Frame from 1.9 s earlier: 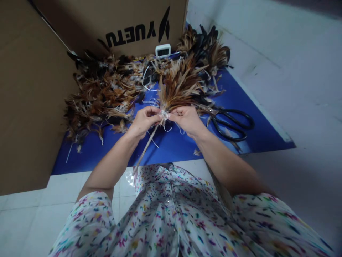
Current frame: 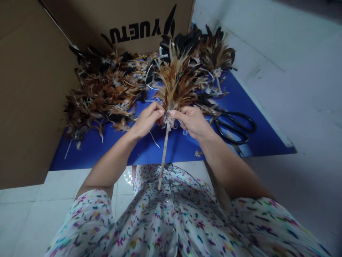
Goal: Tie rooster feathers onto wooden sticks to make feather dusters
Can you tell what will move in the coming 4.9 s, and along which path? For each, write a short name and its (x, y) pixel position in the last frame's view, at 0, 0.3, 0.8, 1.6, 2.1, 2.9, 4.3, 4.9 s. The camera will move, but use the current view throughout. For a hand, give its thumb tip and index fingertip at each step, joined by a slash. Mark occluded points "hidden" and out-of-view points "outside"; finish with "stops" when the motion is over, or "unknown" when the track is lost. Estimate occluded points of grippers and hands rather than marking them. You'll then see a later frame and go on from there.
feather duster on wooden stick: (175, 86) (175, 84) (177, 84) (178, 79) (180, 76) (179, 79) (176, 97) (176, 99)
left hand: (164, 113)/(163, 114) (164, 120)/(165, 114) (173, 121)/(167, 118) (169, 112)/(167, 108) (167, 111)/(161, 117) (171, 111)/(166, 117) (170, 115)/(164, 118) (171, 120)/(166, 121)
right hand: (167, 111)/(180, 119) (168, 111)/(181, 118) (169, 111)/(180, 119) (172, 111)/(183, 117) (174, 109)/(184, 116) (172, 112)/(177, 115) (164, 120)/(176, 123) (170, 124)/(173, 124)

